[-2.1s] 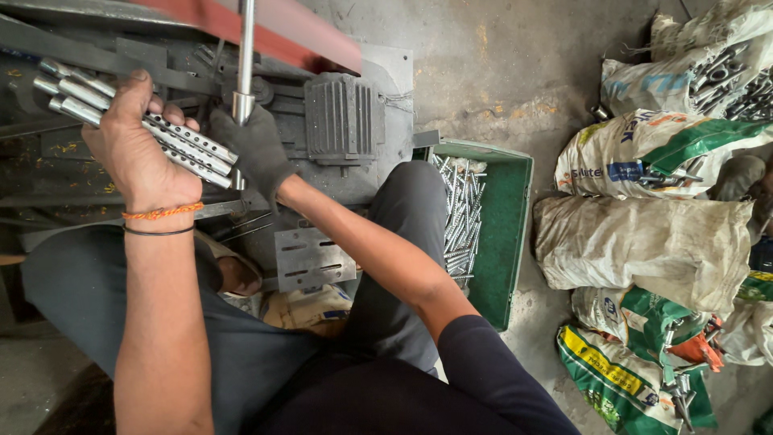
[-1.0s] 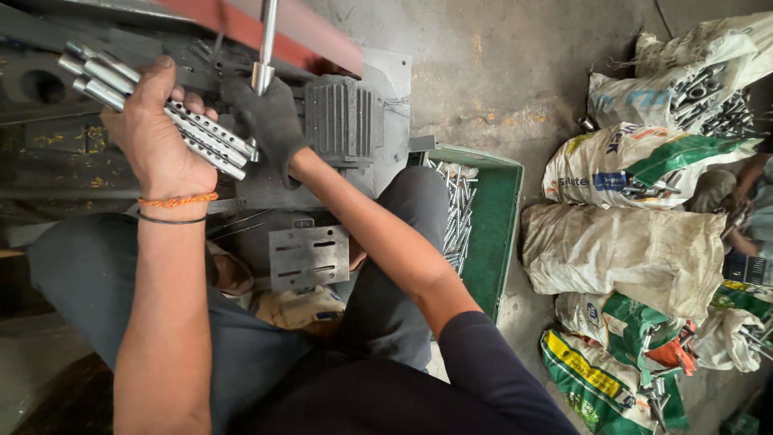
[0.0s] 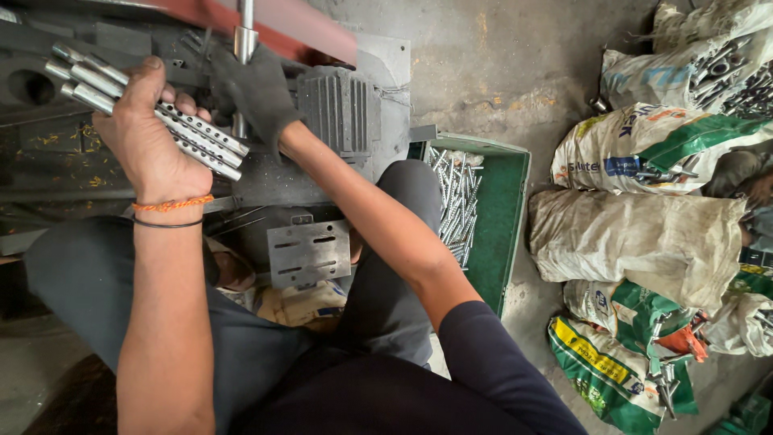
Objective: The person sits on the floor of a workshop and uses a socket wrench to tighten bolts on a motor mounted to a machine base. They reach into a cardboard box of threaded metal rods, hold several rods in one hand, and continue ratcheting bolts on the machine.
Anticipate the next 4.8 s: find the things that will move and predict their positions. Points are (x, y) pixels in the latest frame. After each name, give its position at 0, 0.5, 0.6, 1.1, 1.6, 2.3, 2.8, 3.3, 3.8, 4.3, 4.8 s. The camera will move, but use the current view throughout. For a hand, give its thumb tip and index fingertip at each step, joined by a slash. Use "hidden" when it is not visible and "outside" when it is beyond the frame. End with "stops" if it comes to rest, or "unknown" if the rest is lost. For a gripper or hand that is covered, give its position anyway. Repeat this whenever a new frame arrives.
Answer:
bunch of perforated metal tubes: (147, 112) (144, 114) (143, 113) (139, 114) (137, 114) (144, 97) (244, 124) (234, 140) (222, 146) (225, 150) (268, 155)
steel rod tool with thick handle: (245, 46) (253, 37) (256, 37) (252, 37) (265, 38) (267, 52) (321, 151) (343, 214) (357, 207) (343, 210) (317, 139)
left hand: (156, 63)/(149, 83) (156, 66)/(149, 84) (154, 65)/(148, 84) (150, 66)/(144, 82) (147, 66)/(141, 83) (172, 56)/(137, 64) (240, 117)/(255, 96) (245, 132)/(231, 117) (175, 82)/(185, 122) (182, 81)/(211, 110) (309, 129)/(305, 129)
right hand: (208, 41)/(215, 64) (212, 33)/(215, 53) (218, 34)/(221, 51) (214, 31)/(229, 62) (236, 42)/(227, 55) (236, 66)/(230, 76) (304, 181)/(308, 173) (383, 277)/(361, 248) (382, 266)/(364, 253) (372, 260)/(365, 267) (303, 191)/(310, 203)

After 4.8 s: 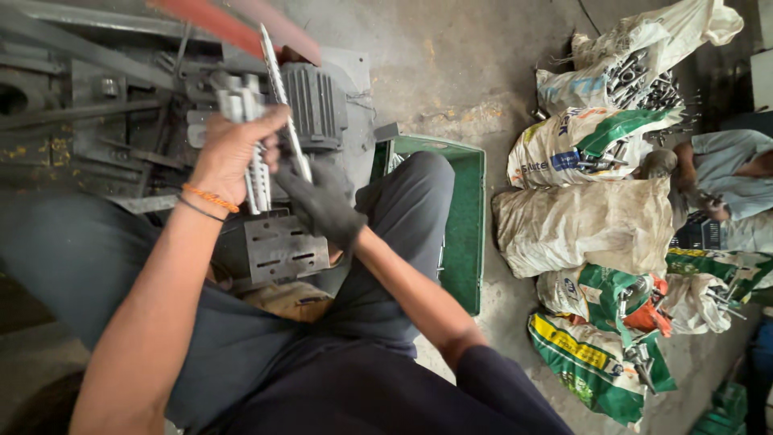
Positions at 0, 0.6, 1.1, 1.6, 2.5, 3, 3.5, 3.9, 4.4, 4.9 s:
bunch of perforated metal tubes: (246, 139) (161, 117) (151, 115) (150, 116) (149, 117) (148, 115) (139, 109) (154, 102) (180, 110) (203, 118)
steel rod tool with thick handle: (290, 127) (234, 92) (232, 84) (230, 56) (213, 44) (207, 72) (251, 99) (435, 157) (440, 199) (305, 205)
left hand: (283, 113)/(279, 116) (171, 62)/(167, 83) (157, 60)/(152, 81) (160, 63)/(153, 82) (158, 66)/(148, 87) (157, 66)/(149, 84) (136, 60)/(136, 78) (141, 63)/(148, 66) unknown
right hand: (280, 174)/(287, 188) (198, 134)/(191, 127) (197, 113)/(191, 112) (204, 61)/(196, 77) (185, 52)/(175, 65) (185, 88)/(180, 97) (224, 135)/(218, 140) (410, 157)/(415, 180) (440, 220)/(420, 237) (316, 240)/(324, 253)

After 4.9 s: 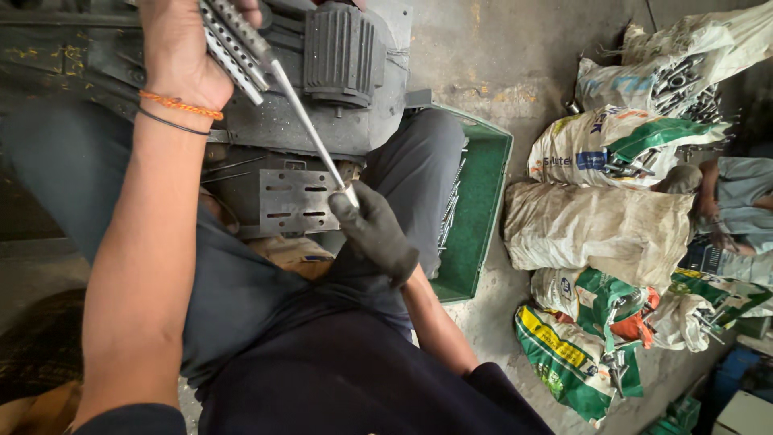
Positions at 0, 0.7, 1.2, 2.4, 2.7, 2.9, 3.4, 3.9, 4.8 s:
bunch of perforated metal tubes: (232, 42) (199, 21) (166, 31) (164, 34) (165, 34) (165, 35) (164, 35) (164, 37) (170, 37)
steel rod tool with thick handle: (329, 160) (294, 42) (261, 26) (253, 35) (252, 35) (251, 34) (251, 25) (255, 8) outside
left hand: outside outside outside outside outside outside/(173, 0) outside/(170, 1) outside outside/(174, 7)
right hand: (335, 199)/(339, 214) (272, 71)/(282, 86) (223, 77)/(217, 68) (219, 74)/(207, 72) (217, 72)/(207, 72) (216, 69)/(207, 70) (212, 70)/(208, 56) (214, 26)/(218, 30) outside

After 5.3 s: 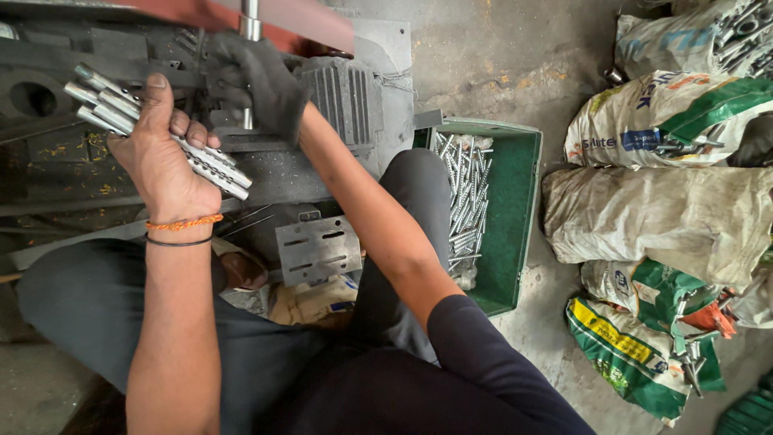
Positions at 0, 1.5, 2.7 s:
bunch of perforated metal tubes: (159, 133) (157, 132) (157, 114)
steel rod tool with thick handle: (250, 34) (261, 39) (279, 94)
left hand: (160, 77)/(160, 97) (157, 77)/(157, 95) (154, 54)/(154, 74)
right hand: (214, 40)/(220, 64) (230, 37)/(243, 72) (243, 129)/(241, 135)

